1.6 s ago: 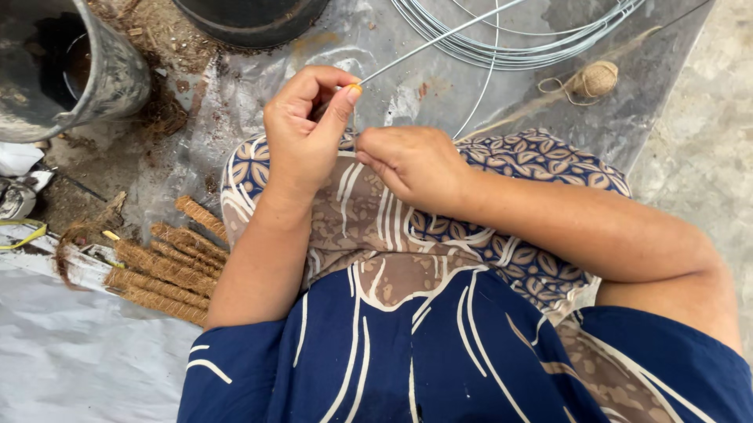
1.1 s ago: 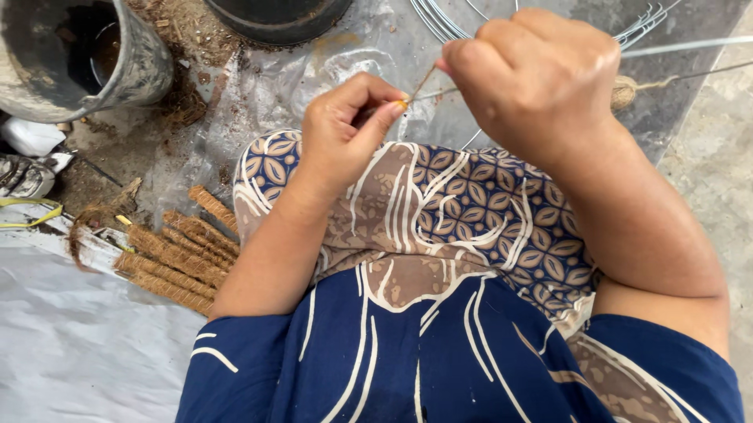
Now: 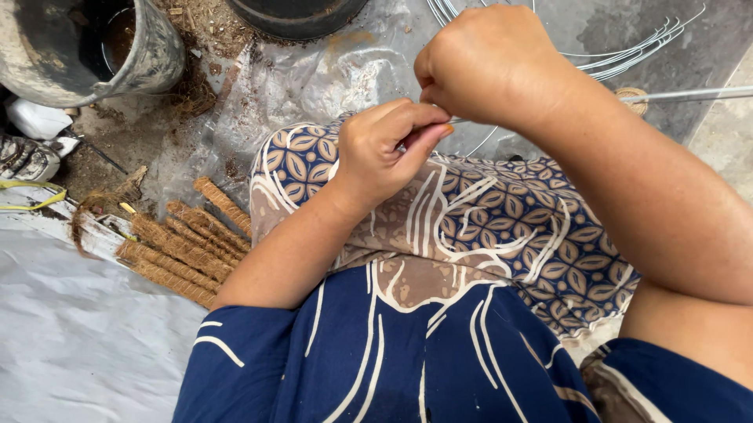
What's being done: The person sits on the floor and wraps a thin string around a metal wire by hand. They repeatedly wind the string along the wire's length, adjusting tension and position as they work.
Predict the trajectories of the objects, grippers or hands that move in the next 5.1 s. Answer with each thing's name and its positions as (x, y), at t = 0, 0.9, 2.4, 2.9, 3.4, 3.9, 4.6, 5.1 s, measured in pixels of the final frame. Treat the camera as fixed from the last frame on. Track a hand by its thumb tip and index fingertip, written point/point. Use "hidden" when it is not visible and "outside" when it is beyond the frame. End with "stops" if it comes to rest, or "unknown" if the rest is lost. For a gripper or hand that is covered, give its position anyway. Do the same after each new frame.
long metal wire: (653, 98) (518, 44) (478, 44) (540, 74) (547, 88) outside (421, 25) (543, 16)
thin jute string: (451, 119) (507, 105) (478, 55) (535, 69) (423, 132) (456, 84) (463, 126) (428, 103)
left hand: (447, 127)/(441, 119) (408, 100)/(406, 99) (365, 94)/(364, 91) (326, 99)/(321, 99) (332, 109)/(324, 108) (248, 46)/(239, 52) (357, 78)/(350, 72) (416, 89)/(414, 86)
right hand: (436, 102)/(436, 85) (455, 175)/(469, 171) (728, 49)/(714, 66) unknown

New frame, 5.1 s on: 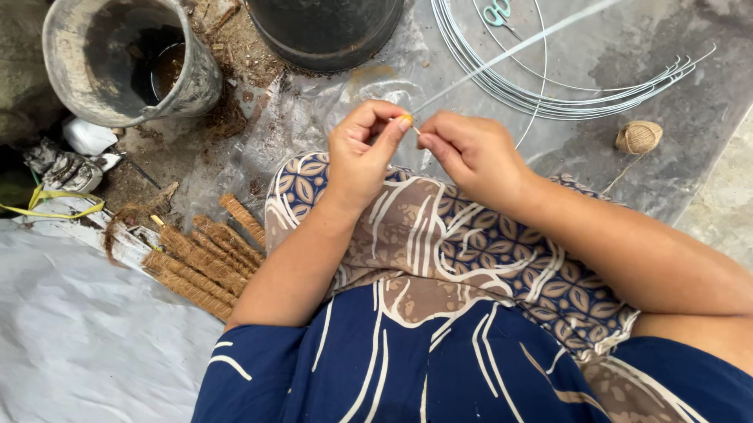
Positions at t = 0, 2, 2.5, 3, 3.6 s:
long metal wire: (515, 49) (483, 115) (481, 132) (472, 86) (463, 65)
thin jute string: (418, 133) (545, 101) (511, 122) (483, 161) (401, 141)
left hand: (406, 121)/(405, 118) (330, 152)/(325, 154) (232, 158)/(229, 158) (332, 136)/(330, 140) (393, 119)/(391, 123)

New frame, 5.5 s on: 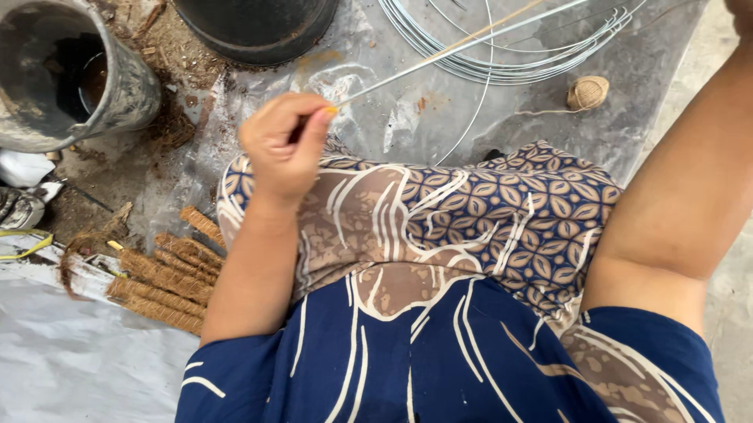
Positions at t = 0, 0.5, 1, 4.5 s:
long metal wire: (459, 48) (437, 52) (394, 48) (400, 36)
thin jute string: (465, 40) (423, 74) (442, 101) (453, 74)
left hand: (328, 109)/(328, 108) (253, 120)/(250, 127) (298, 111)/(294, 111) (313, 99)/(311, 102)

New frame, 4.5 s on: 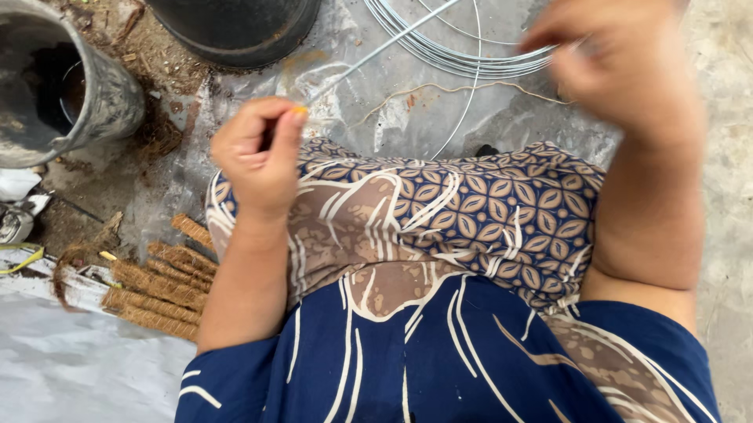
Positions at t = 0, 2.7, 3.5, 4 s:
long metal wire: (382, 48) (423, 21) (525, 1) (545, 14)
thin jute string: (435, 86) (432, 52) (378, 79) (381, 97)
left hand: (298, 112)/(295, 115) (312, 100)/(311, 103) (371, 91)/(363, 90) (387, 104)/(372, 96)
right hand: (507, 77)/(496, 33) (578, 17)/outside (388, 66)/(410, 75) (381, 76)/(392, 71)

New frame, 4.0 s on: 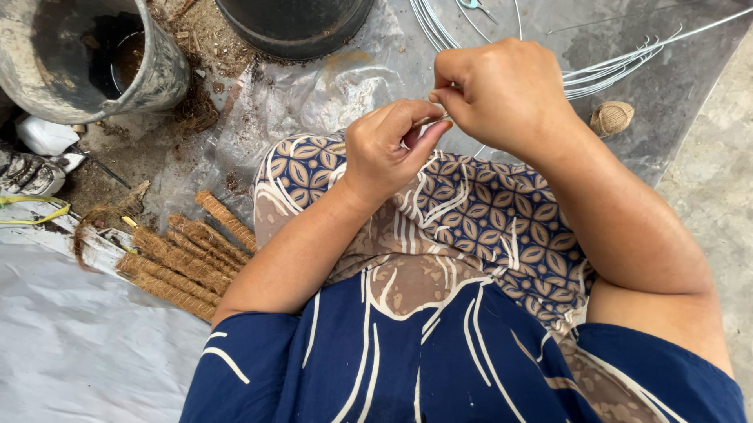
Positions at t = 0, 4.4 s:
long metal wire: (624, 58) (447, 56)
thin jute string: (440, 113) (470, 81)
left hand: (446, 121)/(435, 111) (394, 93)/(390, 97)

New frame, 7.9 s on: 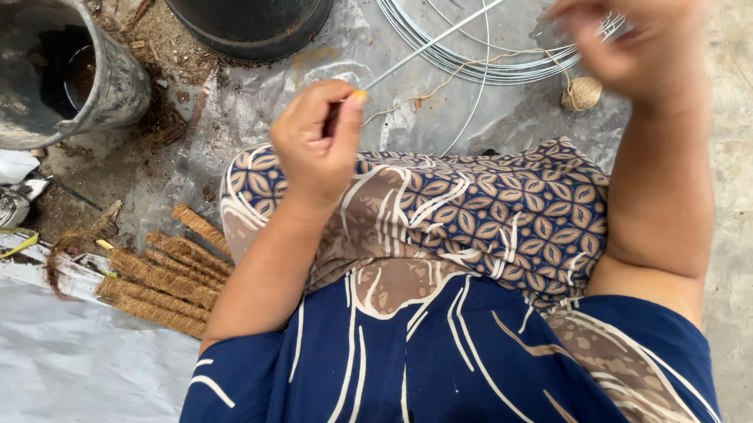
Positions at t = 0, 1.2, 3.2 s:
long metal wire: (432, 42) (529, 9) (291, 42)
thin jute string: (459, 68) (401, 97) (359, 66)
left hand: (352, 95)/(349, 97) (398, 103)/(383, 99) (177, 113)/(166, 121)
right hand: (529, 72)/(527, 35) (399, 71)/(430, 80) unknown

